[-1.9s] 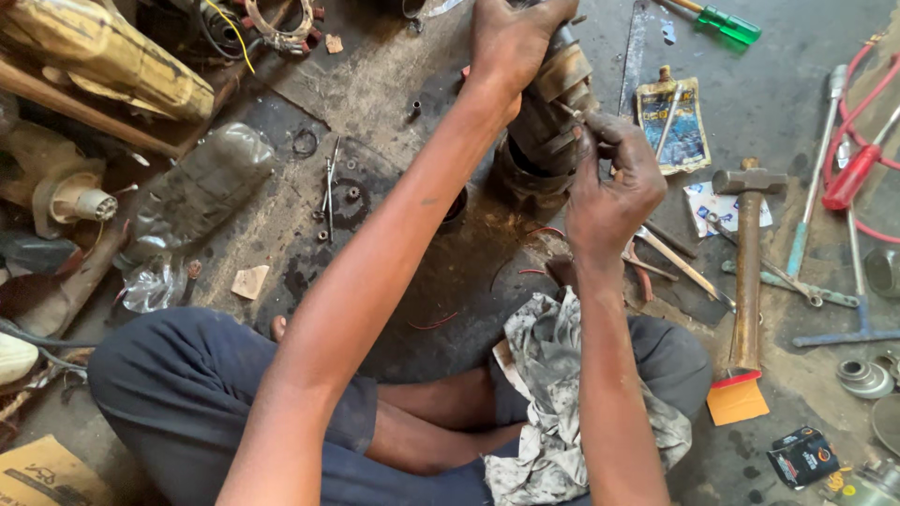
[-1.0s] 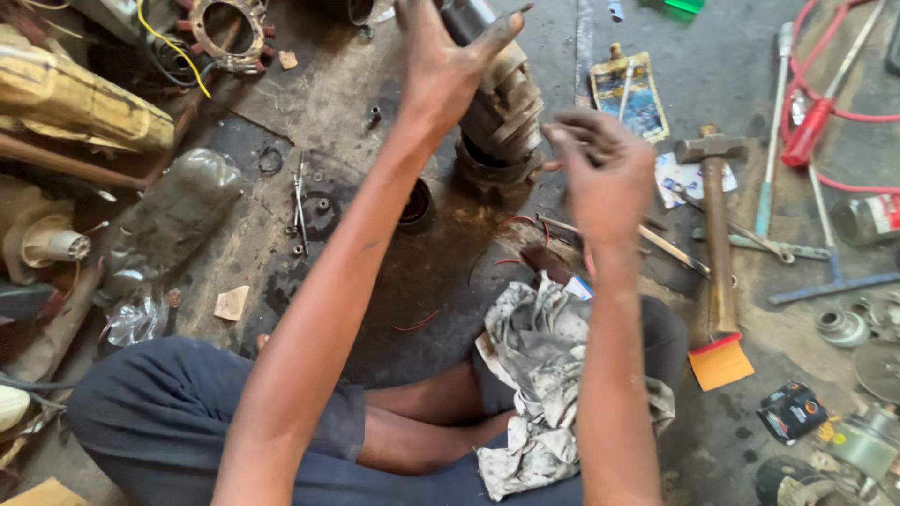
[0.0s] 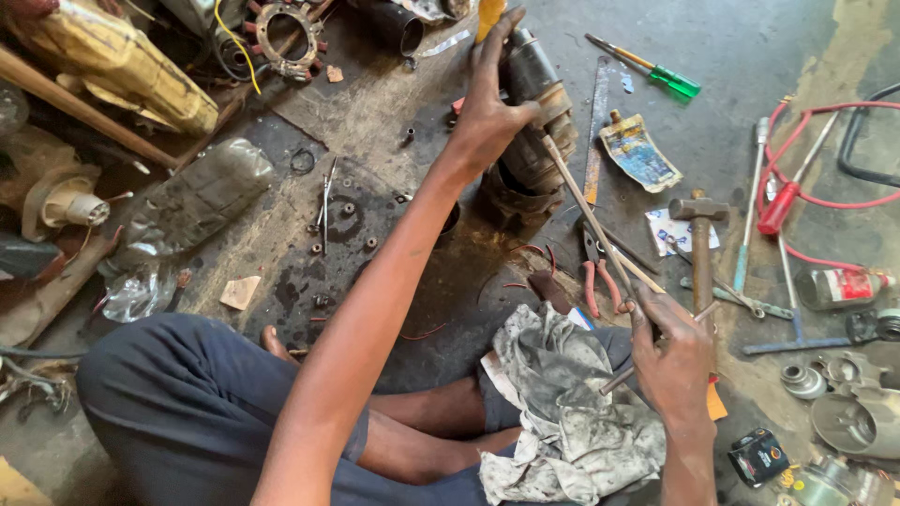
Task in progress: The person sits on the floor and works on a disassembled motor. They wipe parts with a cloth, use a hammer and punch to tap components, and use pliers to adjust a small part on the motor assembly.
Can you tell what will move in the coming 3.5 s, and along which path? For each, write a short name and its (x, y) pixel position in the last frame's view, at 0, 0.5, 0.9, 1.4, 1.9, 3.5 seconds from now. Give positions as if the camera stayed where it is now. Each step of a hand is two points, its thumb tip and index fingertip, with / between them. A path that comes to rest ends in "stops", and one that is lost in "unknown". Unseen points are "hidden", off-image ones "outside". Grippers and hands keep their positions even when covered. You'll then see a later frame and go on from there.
starter motor assembly with solenoid: (540, 110) (544, 117) (551, 121) (567, 124) stops
steel T-handle socket wrench: (598, 232) (609, 218) (621, 224) (650, 217) (641, 223) (639, 220)
left hand: (542, 109)/(518, 10) (556, 46)/(505, 9) (564, 43)/outside (579, 41)/(522, 3) (582, 42)/outside (589, 37)/(528, 0)
right hand: (639, 308)/(640, 281) (634, 270)/(644, 255) (651, 266)/(653, 250) (673, 260)/(671, 249) (647, 260)/(666, 249) (652, 224)/(645, 225)

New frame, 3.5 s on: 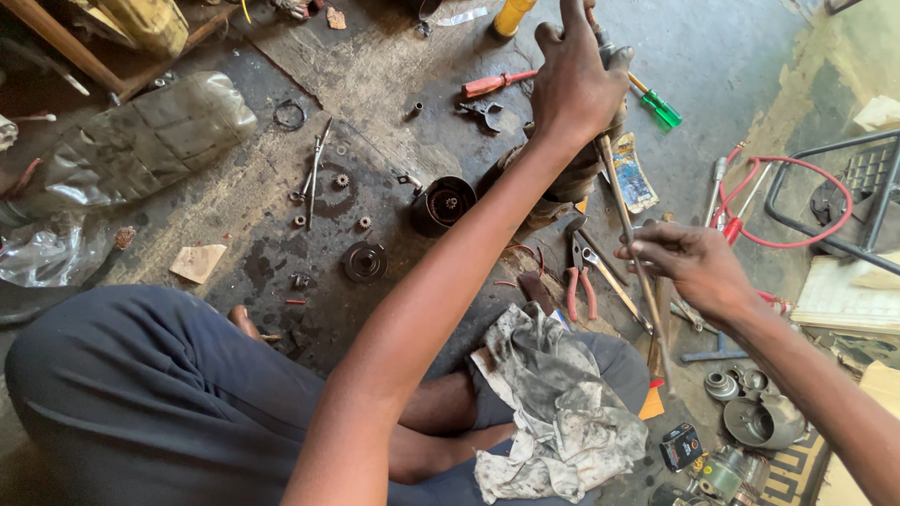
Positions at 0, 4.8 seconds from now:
steel T-handle socket wrench: (629, 236) (598, 248)
right hand: (642, 242)/(633, 241) (624, 321)/(631, 306)

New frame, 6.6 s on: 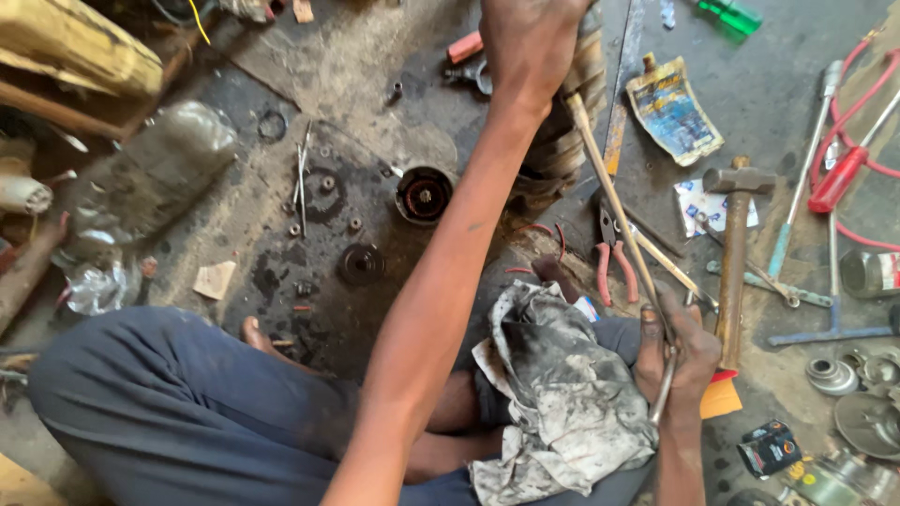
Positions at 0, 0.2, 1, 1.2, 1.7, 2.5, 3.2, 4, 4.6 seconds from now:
starter motor assembly with solenoid: (578, 77) (550, 82) (537, 86) (535, 86) (532, 84) (536, 93) (541, 85) (548, 87) (568, 74)
steel T-handle socket wrench: (622, 218) (602, 231) (650, 230) (628, 223) (620, 206) (621, 216) (636, 220) (639, 223) (667, 175)
left hand: outside outside (536, 0)/outside (532, 5)/outside (539, 5)/outside (541, 11)/outside (547, 8)/outside (558, 6)/outside (614, 26)/outside
right hand: (649, 311)/(660, 286) (649, 329)/(650, 294) (686, 345)/(691, 309) (668, 324)/(675, 289) (660, 303)/(659, 278) (649, 310)/(656, 279) (664, 309)/(661, 294) (670, 317)/(683, 288) (695, 268)/(694, 218)

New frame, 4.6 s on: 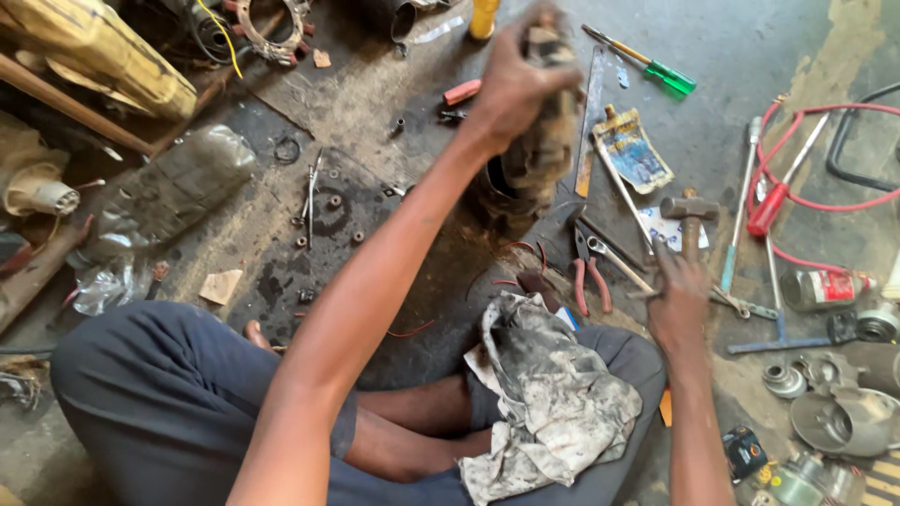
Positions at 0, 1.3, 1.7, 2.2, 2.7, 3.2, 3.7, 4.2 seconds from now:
starter motor assembly with solenoid: (546, 112) (532, 194) (531, 192) (510, 217) (503, 233) (494, 235) stops
steel T-handle socket wrench: (631, 208) (614, 213) stops
left hand: (580, 76)/(571, 24) (542, 208)/(538, 154) (542, 206)/(516, 157) (503, 225)/(485, 175) (469, 255)/(449, 180) (474, 268)/(461, 199) (441, 291)/(444, 215) (436, 301)/(452, 245)
right hand: (661, 288)/(656, 243) (555, 236)/(540, 236) (551, 214)/(534, 203) (524, 243)/(522, 228) (561, 235)/(548, 228) (606, 242)/(599, 225) (577, 247)/(557, 237) (576, 269)/(559, 265)

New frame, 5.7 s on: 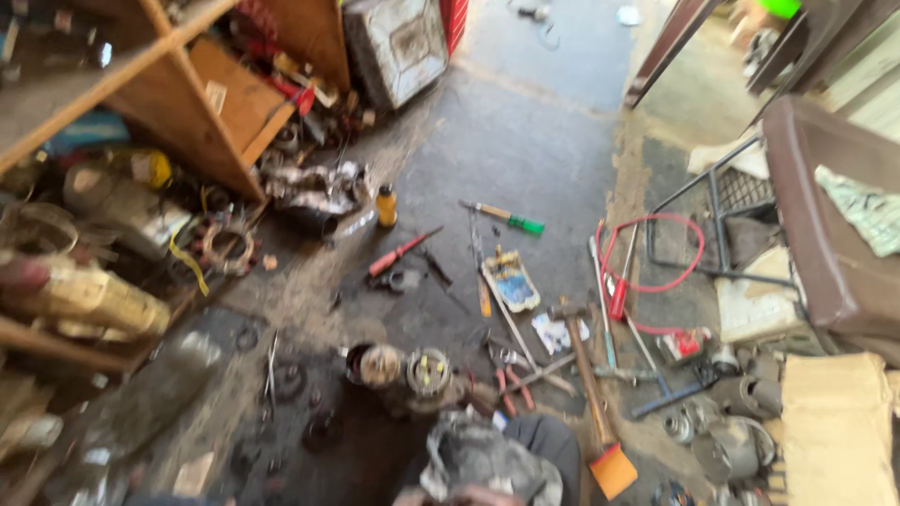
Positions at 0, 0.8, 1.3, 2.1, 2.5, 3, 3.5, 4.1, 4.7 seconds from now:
starter motor assembly with solenoid: (404, 374) (403, 365) (405, 371) (408, 376) (412, 365) (407, 351) (408, 364) stops
left hand: (430, 478)/(422, 443) (403, 354)/(360, 334) (400, 357)/(366, 343) (412, 402)/(369, 373) (420, 423)/(377, 394) (423, 415)/(364, 385) (426, 376)/(398, 347) (409, 414)/(373, 379) (411, 485)/(394, 447)
right hand: (450, 469)/(445, 458) (460, 359)/(455, 347) (455, 367)/(448, 356) (472, 424)/(466, 404) (531, 428)/(527, 418) (465, 404)/(466, 391) (477, 338)/(470, 327) (454, 347)/(447, 343) (468, 328)/(444, 314)

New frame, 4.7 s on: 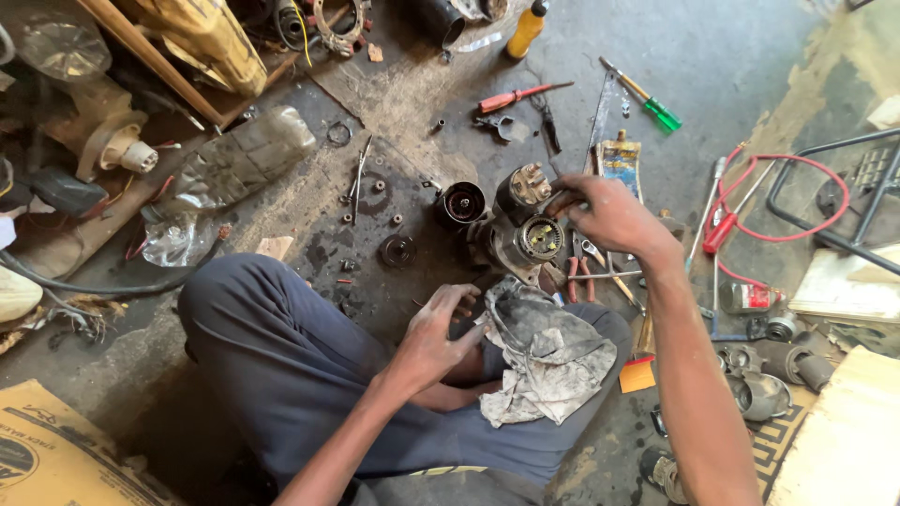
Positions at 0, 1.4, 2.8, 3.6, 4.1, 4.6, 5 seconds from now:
dirty white cloth rag: (541, 354) (541, 354) (448, 375) (535, 418) (469, 402) (403, 333) (384, 297)
left hand: (481, 328)/(472, 292) (420, 347)/(417, 320) (438, 353)/(437, 350) (519, 428)/(528, 378) (458, 390)/(459, 359) (386, 326)/(375, 299) (407, 354)/(398, 322)
right hand: (582, 208)/(558, 184) (545, 228)/(582, 217) (444, 399)/(448, 381) (535, 396)/(534, 373) (489, 405)/(503, 372) (488, 375)/(495, 340) (592, 297)/(601, 293)

